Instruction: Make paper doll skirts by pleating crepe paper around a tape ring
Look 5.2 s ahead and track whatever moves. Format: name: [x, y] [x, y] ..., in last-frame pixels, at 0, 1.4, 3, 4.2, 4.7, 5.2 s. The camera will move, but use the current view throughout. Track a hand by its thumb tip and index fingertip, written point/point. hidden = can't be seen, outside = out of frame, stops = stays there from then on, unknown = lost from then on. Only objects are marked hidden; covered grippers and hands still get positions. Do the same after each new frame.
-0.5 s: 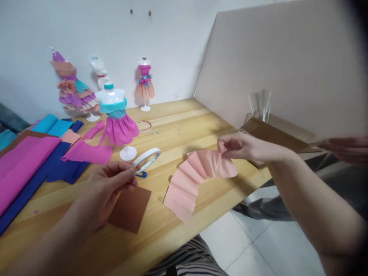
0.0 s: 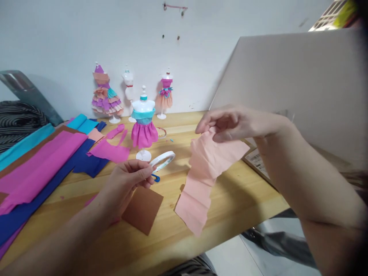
white tape roll: [162, 162] [163, 162] [161, 160] [163, 166] [158, 168] [159, 168]
peach crepe paper strip: [204, 170] hidden [203, 197] [237, 171] [181, 190] [188, 193]
left hand: [158, 169]/[153, 173] [159, 170]/[154, 173] [157, 167]/[152, 169] [162, 175]/[155, 178] [157, 178]/[152, 179] [157, 177]/[152, 178]

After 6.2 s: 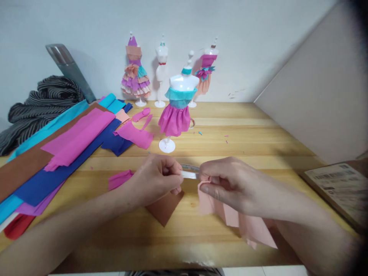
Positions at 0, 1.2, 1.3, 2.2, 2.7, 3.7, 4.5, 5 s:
white tape roll: [188, 171] [180, 160] [183, 164] [189, 170] [182, 165] stops
peach crepe paper strip: [237, 218] [223, 209] [222, 208] [231, 218] [231, 210] [219, 208] [213, 210] [209, 207]
left hand: [183, 183]/[179, 185] [181, 170]/[154, 172] [182, 175]/[156, 176] [187, 185]/[178, 175] [180, 172]/[176, 181] [186, 179]/[184, 187] unknown
right hand: [200, 184]/[210, 194] [199, 180]/[205, 193] [201, 178]/[207, 191] [208, 201]/[215, 205] [211, 192]/[222, 202] [201, 182]/[206, 181] [202, 183]/[206, 186] [200, 187]/[206, 192]

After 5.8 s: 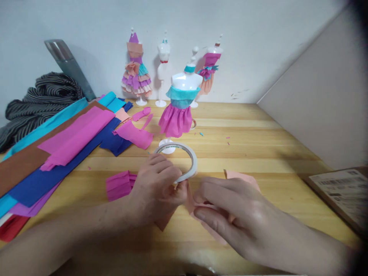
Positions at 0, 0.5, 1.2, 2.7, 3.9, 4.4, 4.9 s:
white tape roll: [177, 163] [177, 164] [186, 171] [178, 167] [178, 167] [179, 167] [182, 168]
peach crepe paper strip: [212, 207] [213, 213] [218, 213] [210, 209] [207, 206] [207, 205] [203, 205]
left hand: [178, 174]/[178, 188] [179, 176]/[178, 189] [186, 177]/[184, 192] [184, 177]/[185, 186] [183, 178]/[183, 188] [183, 179]/[184, 188] [180, 178]/[180, 190]
right hand: [201, 203]/[211, 221] [199, 188]/[199, 195] [199, 181]/[207, 193] [197, 181]/[205, 190] [197, 178]/[204, 191] [195, 177]/[205, 187] [200, 183]/[208, 194]

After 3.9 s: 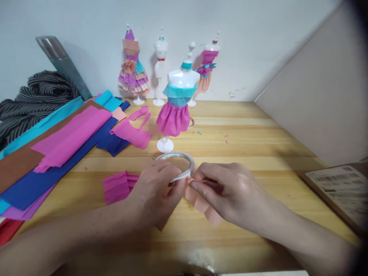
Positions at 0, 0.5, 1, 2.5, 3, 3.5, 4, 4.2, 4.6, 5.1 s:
white tape roll: [175, 166] [176, 167] [180, 167] [182, 171] [182, 171] [181, 173] [181, 173] [180, 173] [179, 171] [177, 171]
peach crepe paper strip: [205, 205] [205, 204] [201, 205] [199, 208] [199, 211] [199, 207] [200, 206] [199, 206] [195, 202] [194, 202]
left hand: [181, 178]/[180, 187] [180, 179]/[182, 187] [178, 177]/[177, 190] [176, 184]/[177, 197] [177, 183]/[176, 194] [181, 184]/[180, 196] [184, 189]/[183, 197] [181, 181]/[177, 197] [177, 179]/[171, 193] [177, 182]/[175, 194]
right hand: [195, 178]/[202, 190] [193, 176]/[203, 186] [197, 182]/[206, 193] [194, 190]/[202, 201] [193, 188]/[199, 197] [194, 183]/[202, 193] [191, 179]/[203, 190] [191, 182]/[201, 191] [191, 183]/[199, 192] [194, 188]/[200, 192]

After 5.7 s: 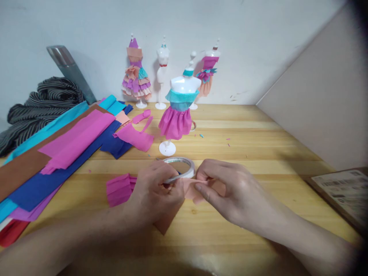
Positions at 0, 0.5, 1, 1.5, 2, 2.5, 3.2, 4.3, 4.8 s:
peach crepe paper strip: [200, 192] [201, 202] [205, 206] [204, 206] [210, 206] [215, 200] [203, 196] [205, 197] [213, 193]
left hand: [172, 179]/[170, 191] [176, 178]/[173, 190] [177, 179]/[174, 191] [180, 181]/[177, 193] [180, 183]/[179, 196] [177, 176]/[172, 186] unknown
right hand: [200, 180]/[204, 190] [197, 185]/[198, 194] [195, 182]/[203, 191] [192, 181]/[202, 192] [188, 182]/[204, 181] [190, 176]/[188, 165] [192, 173]/[198, 179] [189, 175]/[196, 180] [195, 174]/[190, 168]

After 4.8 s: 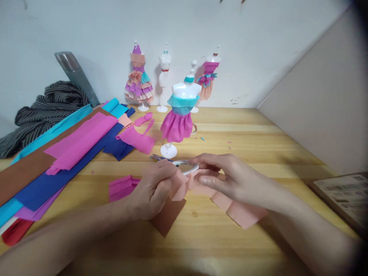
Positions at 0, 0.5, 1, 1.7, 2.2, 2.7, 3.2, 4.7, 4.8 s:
white tape roll: [185, 167] [180, 169] [180, 173] [182, 174] [186, 176] [184, 171] [187, 171] [182, 167] [181, 167]
peach crepe paper strip: [214, 195] [209, 190] [209, 195] [213, 196] [219, 198] [211, 198] [208, 205] [208, 201] [207, 202]
left hand: [170, 177]/[168, 191] [181, 188]/[183, 197] [173, 185]/[186, 188] [180, 182]/[189, 187] [185, 193]/[186, 190] [185, 182]/[175, 187] [177, 177]/[178, 187] [178, 188]/[176, 194] [175, 188]/[178, 190]
right hand: [196, 177]/[191, 170] [190, 191]/[189, 191] [202, 194]/[205, 201] [209, 189]/[200, 184] [201, 180]/[193, 165] [198, 175]/[211, 179] [205, 187]/[212, 197] [202, 180]/[206, 189] [202, 183]/[206, 190]

